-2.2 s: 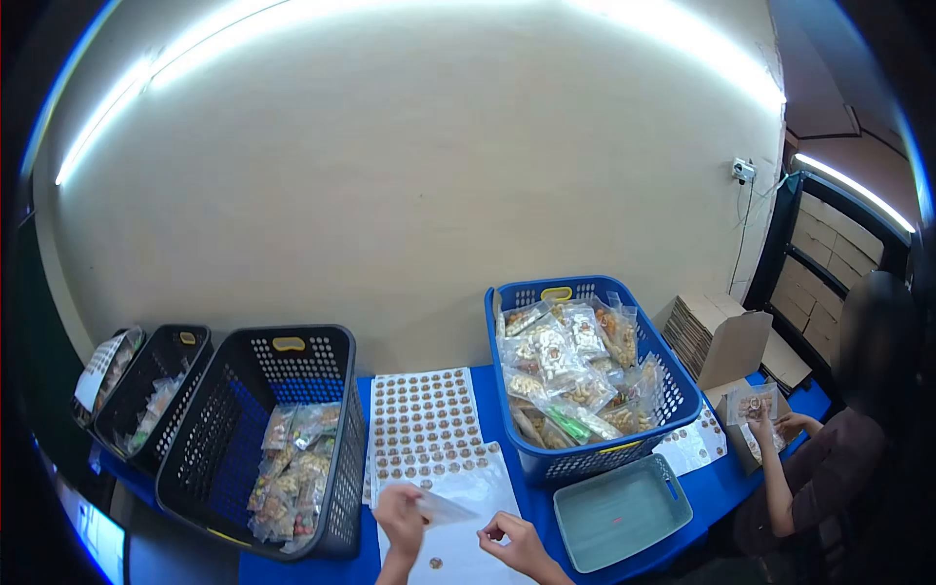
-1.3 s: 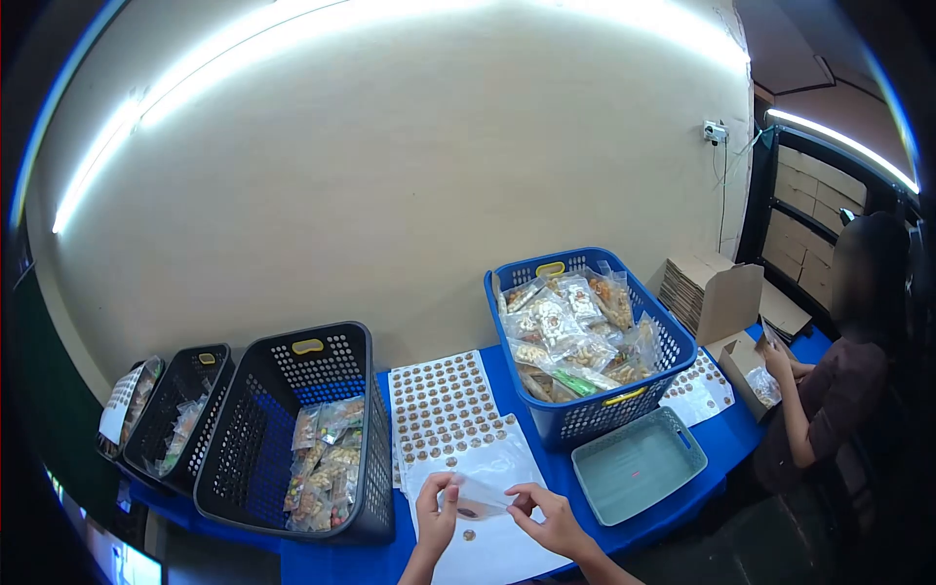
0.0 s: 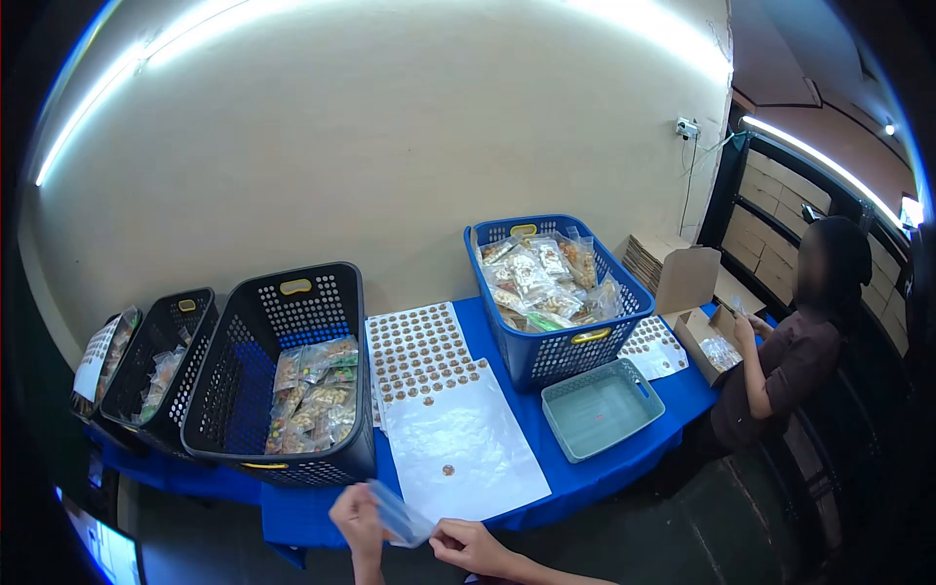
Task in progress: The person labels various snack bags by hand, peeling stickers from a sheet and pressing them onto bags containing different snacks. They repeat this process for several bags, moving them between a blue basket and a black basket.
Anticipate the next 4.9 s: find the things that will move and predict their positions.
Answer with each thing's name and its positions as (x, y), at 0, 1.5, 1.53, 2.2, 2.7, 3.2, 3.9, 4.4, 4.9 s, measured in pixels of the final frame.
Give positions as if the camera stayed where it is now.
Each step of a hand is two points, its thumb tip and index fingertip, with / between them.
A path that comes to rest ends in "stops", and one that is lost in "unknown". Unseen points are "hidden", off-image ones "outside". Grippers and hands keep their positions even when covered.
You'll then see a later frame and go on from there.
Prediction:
clear bag of orange snack balls: (401, 518) (562, 407) (568, 408) (573, 310) (591, 322) stops
left hand: (357, 485)/(367, 497) (583, 386)/(582, 389) (591, 385)/(590, 387) (618, 302)/(610, 304) (595, 347)/(586, 330) (366, 363)/(364, 354) (288, 364)/(285, 359) (306, 387)/(304, 377) (302, 393)/(296, 379)
right hand: (434, 546)/(439, 543) (611, 401)/(605, 404) (617, 397)/(610, 401) (652, 361)/(647, 364) (636, 380)/(638, 389) (512, 413)/(512, 398) (452, 467)/(461, 453) (464, 472)/(477, 460) (497, 475)/(511, 466)

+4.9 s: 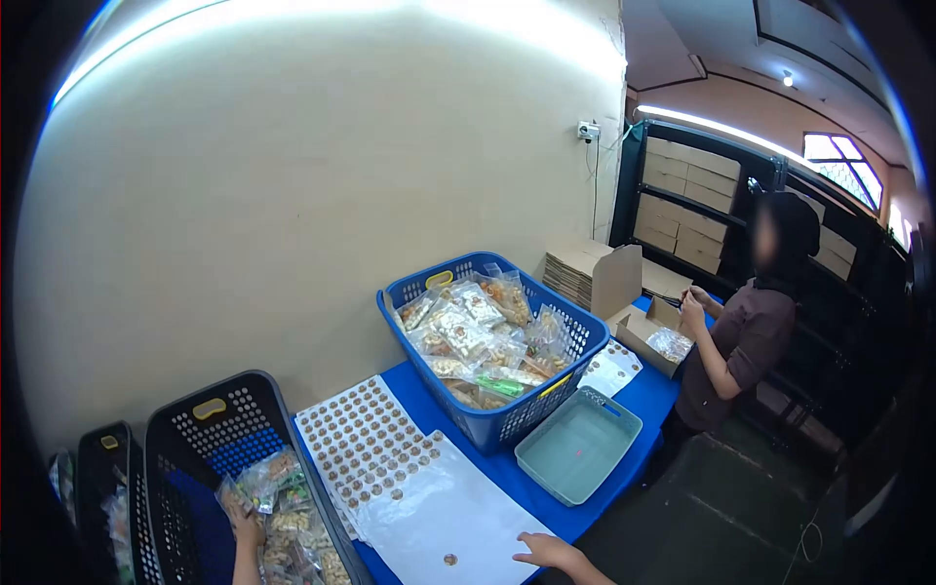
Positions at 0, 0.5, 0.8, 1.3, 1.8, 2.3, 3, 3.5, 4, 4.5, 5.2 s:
clear bag of brown square snacks: hidden hidden (253, 422) (437, 486) (428, 530) (413, 533) (405, 521) (396, 525) (399, 524) (401, 535) (415, 540)
round brown sticker: hidden hidden hidden hidden (432, 451) (432, 451) (432, 451) (432, 451) (434, 457) (436, 487) (430, 544)
left hand: (262, 524)/(248, 509) (242, 498)/(233, 485) (245, 450)/(236, 444) (434, 553)/(397, 537) (429, 547)/(436, 542) (409, 532)/(412, 530) (405, 520)/(406, 517) (391, 522)/(396, 520) (395, 528)/(397, 521) (398, 536)/(404, 526) (402, 543)/(428, 540)
right hand: (513, 557)/(520, 540) (505, 543)/(511, 527) (481, 536)/(482, 521) (444, 499)/(430, 494) (443, 536)/(447, 539) (431, 533)/(431, 535) (423, 482)/(423, 484) (437, 459)/(435, 448) (437, 454)/(435, 456) (440, 482)/(437, 481) (440, 541)/(431, 529)

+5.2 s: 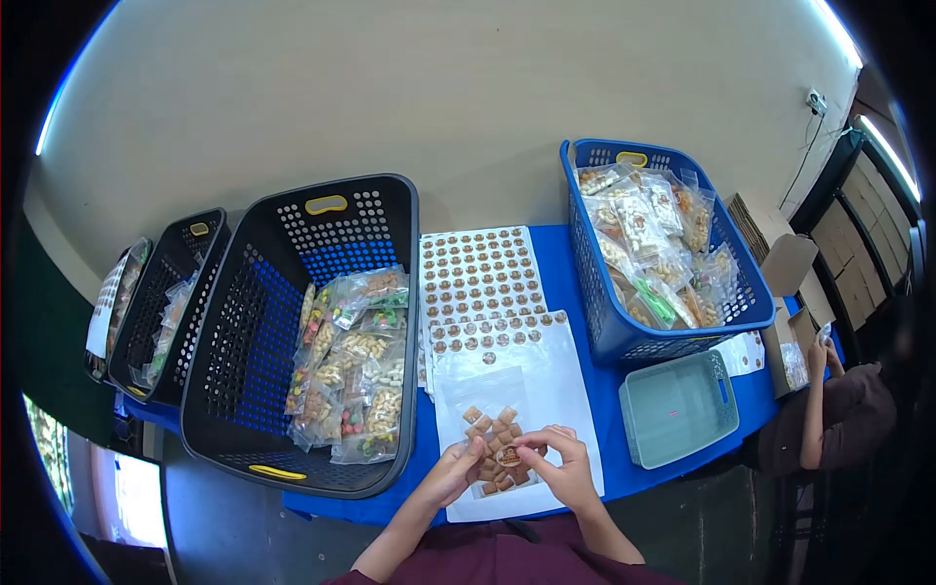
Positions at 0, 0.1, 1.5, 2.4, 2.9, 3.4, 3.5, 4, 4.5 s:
clear bag of brown square snacks: (494, 439) (497, 445) (491, 451) (487, 449) (487, 450) (533, 452) (535, 447) (579, 425) (621, 416)
left hand: (478, 436)/(504, 442) (480, 441)/(507, 447) (476, 448)/(494, 459) (481, 454)/(493, 453) (491, 450)/(495, 440) (532, 458)/(535, 442) (533, 453)/(535, 438) (581, 443)/(579, 423) (621, 436)/(608, 415)
right hand: (522, 456)/(521, 438) (517, 454)/(520, 433) (507, 455)/(523, 431) (491, 466)/(504, 438) (496, 467)/(496, 453) (543, 446)/(536, 442) (544, 444)/(538, 441) (589, 428)/(586, 429) (638, 418)/(630, 427)

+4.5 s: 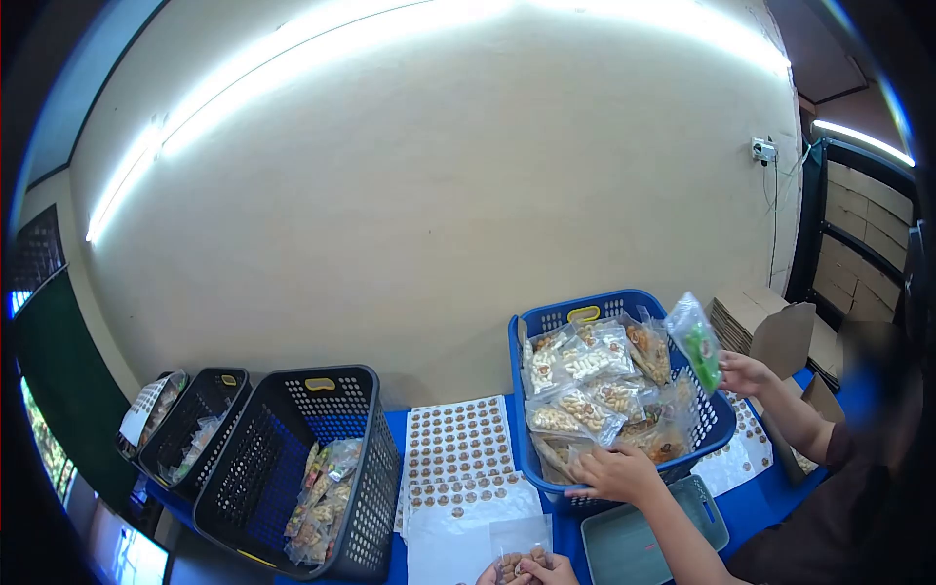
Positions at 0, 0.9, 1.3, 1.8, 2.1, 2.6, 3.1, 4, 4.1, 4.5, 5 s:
clear bag of brown square snacks: (521, 557) (606, 556) (608, 567) outside outside outside outside (500, 558) (489, 563) outside outside
round brown sticker: hidden (606, 562) (608, 572) outside outside outside hidden hidden hidden hidden hidden
left hand: (525, 574)/(520, 557) (590, 561)/(593, 556) (599, 577)/(597, 567) outside outside outside outside (470, 538)/(481, 546) (465, 542)/(473, 549) (479, 581)/outside (432, 583)/outside
right hand: (526, 560)/(524, 566) (616, 568)/(608, 561) (619, 567)/(608, 564) outside outside outside outside outside/(533, 565) (544, 578)/(546, 561) outside outside

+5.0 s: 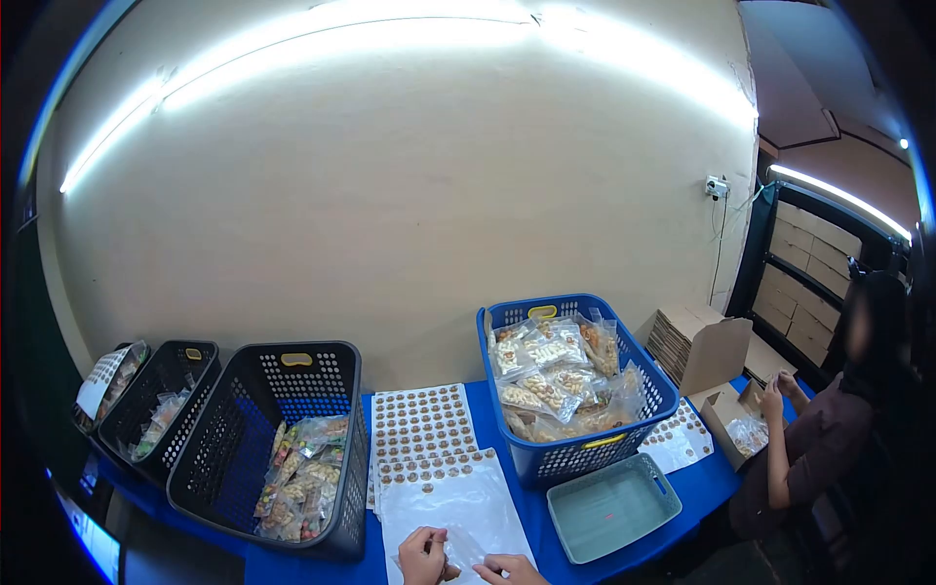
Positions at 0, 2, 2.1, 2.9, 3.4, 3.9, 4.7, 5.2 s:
clear bag of brown square snacks: (464, 556) hidden (473, 556) (582, 504) (596, 491) (622, 473) (556, 415) (571, 411)
round brown sticker: hidden hidden (497, 560) (611, 490) (625, 475) (648, 459) hidden hidden

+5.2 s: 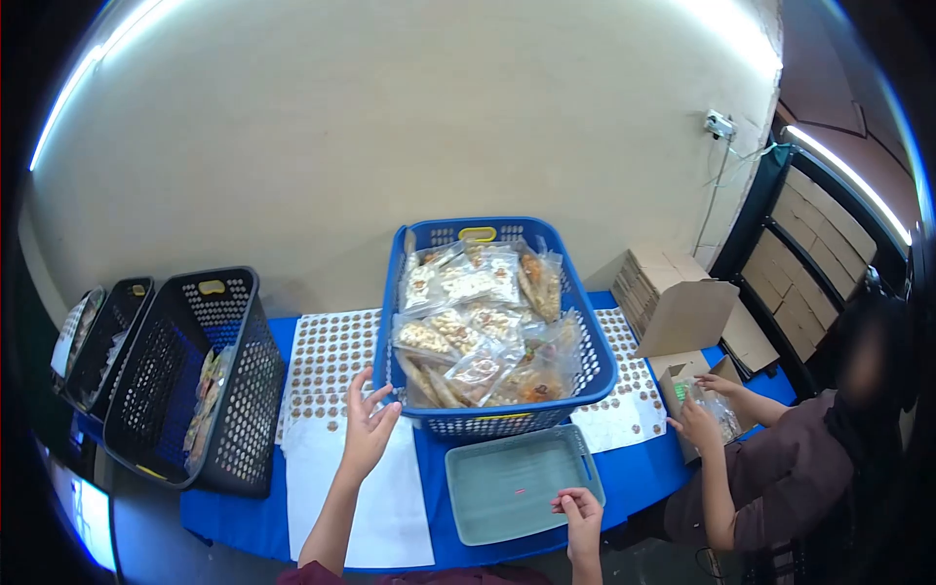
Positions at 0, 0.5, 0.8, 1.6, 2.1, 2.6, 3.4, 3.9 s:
clear bag of pale curled snacks: hidden (219, 403) (219, 403) (219, 403) (186, 363) (286, 522) (278, 485) (174, 438)
left hand: (395, 407)/(367, 370) (132, 380)/(116, 360) (128, 375)/(119, 354) (252, 444)/(253, 432) (185, 341)/(185, 333) (229, 491)/(232, 489) (268, 502)/(279, 495) (182, 451)/(181, 437)
right hand: (565, 497)/(560, 494) (435, 482)/(439, 500) (363, 478)/(368, 488) (367, 517)/(372, 517) (344, 511)/(350, 510) (342, 496)/(318, 502) (300, 518)/(306, 520) (326, 496)/(331, 496)

